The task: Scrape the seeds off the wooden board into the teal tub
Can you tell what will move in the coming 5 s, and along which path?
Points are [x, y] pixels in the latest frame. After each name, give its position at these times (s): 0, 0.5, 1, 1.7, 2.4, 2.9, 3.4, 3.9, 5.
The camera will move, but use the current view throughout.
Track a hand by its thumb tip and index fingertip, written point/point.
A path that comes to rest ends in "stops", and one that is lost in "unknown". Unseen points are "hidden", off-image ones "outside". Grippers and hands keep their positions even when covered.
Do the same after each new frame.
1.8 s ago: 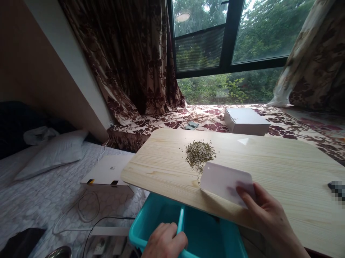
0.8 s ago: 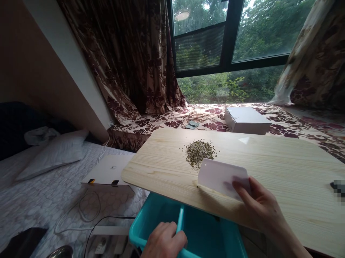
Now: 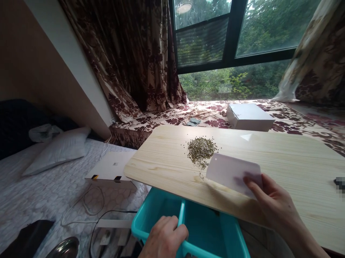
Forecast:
translucent white plastic scraper: [233, 174] [229, 174] [221, 171] [227, 175] [226, 169] [222, 170] [224, 171] [221, 173] [232, 172]
teal divided plastic tub: [188, 226] [188, 226] [187, 225] [183, 223] [186, 225] [186, 224] [186, 225] [185, 224] [180, 223]
left hand: [191, 255]/[181, 241] [188, 253]/[182, 241] [185, 254]/[179, 241] [182, 252]/[177, 239] [187, 256]/[180, 241] [187, 256]/[180, 241] [185, 254]/[180, 241] [183, 253]/[179, 240] [177, 249]/[174, 238]
right hand: [243, 178]/[241, 174] [239, 176]/[236, 173] [230, 174]/[228, 172] [236, 178]/[233, 175] [237, 174]/[234, 171] [232, 173]/[229, 171] [234, 175]/[231, 174] [229, 176]/[228, 175] [239, 177]/[238, 173]

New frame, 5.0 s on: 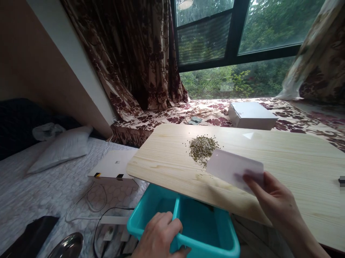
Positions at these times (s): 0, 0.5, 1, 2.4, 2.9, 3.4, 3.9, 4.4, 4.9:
translucent white plastic scraper: [234, 171] [233, 163] [223, 168] [227, 177] [226, 181] [224, 171] [225, 173] [224, 173] [220, 181]
teal divided plastic tub: [182, 221] [190, 223] [190, 222] [190, 223] [189, 222] [188, 222] [189, 223] [188, 222] [183, 221]
left hand: [179, 246]/[176, 235] [196, 249]/[184, 237] [191, 246]/[184, 237] [188, 251]/[182, 238] [191, 251]/[182, 237] [189, 250]/[182, 236] [188, 251]/[183, 237] [187, 251]/[182, 238] [182, 246]/[178, 235]
right hand: [241, 176]/[241, 171] [241, 167]/[239, 165] [232, 171]/[229, 169] [236, 179]/[233, 176] [236, 183]/[233, 181] [233, 174]/[231, 173] [234, 176]/[232, 176] [232, 176]/[230, 175] [232, 182]/[229, 179]

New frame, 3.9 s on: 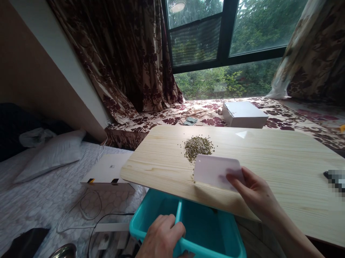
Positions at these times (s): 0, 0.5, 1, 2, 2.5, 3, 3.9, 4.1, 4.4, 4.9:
translucent white plastic scraper: [218, 172] [217, 172] [214, 181] [226, 166] [224, 168] [224, 169] [224, 177] [223, 177] [221, 176] [212, 174]
teal divided plastic tub: [185, 224] [184, 224] [180, 223] [185, 224] [187, 224] [186, 224] [186, 225] [187, 225] [186, 224] [176, 222]
left hand: [185, 253]/[179, 240] [184, 253]/[178, 240] [179, 249]/[174, 238] [186, 255]/[179, 240] [185, 255]/[179, 241] [186, 256]/[180, 241] [185, 255]/[180, 240] [184, 255]/[180, 241] [183, 252]/[179, 240] [172, 243]/[172, 238]
right hand: [226, 175]/[225, 175] [225, 175]/[223, 174] [224, 181]/[222, 178] [235, 170]/[233, 166] [234, 170]/[231, 167] [232, 172]/[230, 170] [234, 179]/[230, 176] [233, 180]/[230, 177] [230, 179]/[227, 176] [222, 176]/[220, 177]

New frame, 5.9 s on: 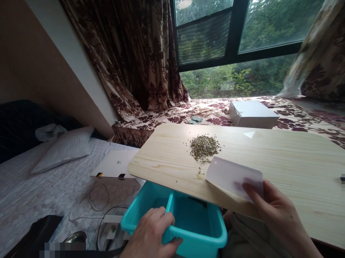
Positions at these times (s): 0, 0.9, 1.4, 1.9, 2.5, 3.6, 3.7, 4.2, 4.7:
translucent white plastic scraper: [234, 178] [220, 183] [225, 169] [222, 172] [215, 171] [230, 170] [226, 169] [223, 172] [232, 173]
teal divided plastic tub: [174, 216] [193, 220] [184, 221] [185, 220] [182, 219] [188, 222] [188, 221] [185, 220] [185, 219]
left hand: [170, 239]/[169, 233] [188, 242]/[184, 237] [184, 248]/[176, 235] [181, 248]/[177, 236] [178, 246]/[175, 235] [187, 254]/[180, 237] [187, 253]/[180, 237] [181, 246]/[178, 234] [180, 245]/[179, 235]
right hand: [240, 185]/[239, 181] [232, 187]/[230, 183] [234, 175]/[232, 172] [232, 176]/[230, 176] [224, 175]/[222, 175] [239, 176]/[237, 174] [236, 175]/[234, 173] [233, 177]/[230, 174] [239, 180]/[238, 176]

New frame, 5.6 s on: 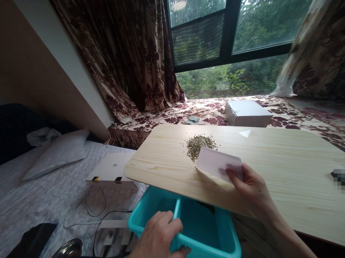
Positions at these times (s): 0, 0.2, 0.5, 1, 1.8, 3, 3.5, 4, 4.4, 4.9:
translucent white plastic scraper: [218, 164] [218, 162] [220, 164] [215, 164] [208, 161] [227, 155] [231, 164] [235, 175] [227, 186] [221, 202]
teal divided plastic tub: [183, 221] [183, 220] [183, 220] [182, 220] [179, 218] hidden hidden [217, 228] [218, 228] [221, 230]
left hand: [179, 247]/[176, 234] [178, 246]/[177, 235] [179, 246]/[177, 234] [177, 245]/[177, 234] [174, 241]/[174, 233] unknown
right hand: [227, 168]/[226, 167] [226, 166]/[225, 164] [228, 168]/[225, 165] [224, 167]/[222, 164] [216, 164]/[214, 162] [235, 158]/[233, 157] [240, 169]/[238, 165] [244, 182]/[239, 178] [239, 193]/[235, 191] [234, 209]/[230, 204]

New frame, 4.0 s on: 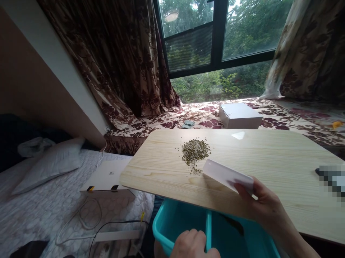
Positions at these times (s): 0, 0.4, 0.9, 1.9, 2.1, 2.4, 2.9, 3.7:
translucent white plastic scraper: [227, 177] [220, 188] [215, 205] [224, 173] [221, 176] [219, 179] [214, 180] [222, 165]
teal divided plastic tub: [213, 232] [215, 232] [218, 234] [216, 232] [217, 232] [216, 232] [217, 231] [191, 232]
left hand: [204, 244]/[205, 256] [215, 250]/[210, 256] [219, 253]/[216, 256] [223, 254]/outside [224, 254]/outside [228, 257]/[211, 256] outside/[211, 255] [190, 256]/[183, 251]
right hand: [235, 183]/[232, 180] [231, 194]/[228, 193] [227, 211]/[223, 206] [232, 179]/[229, 178] [232, 181]/[229, 181] [230, 183]/[228, 184] [223, 183]/[222, 185] [231, 168]/[229, 166]

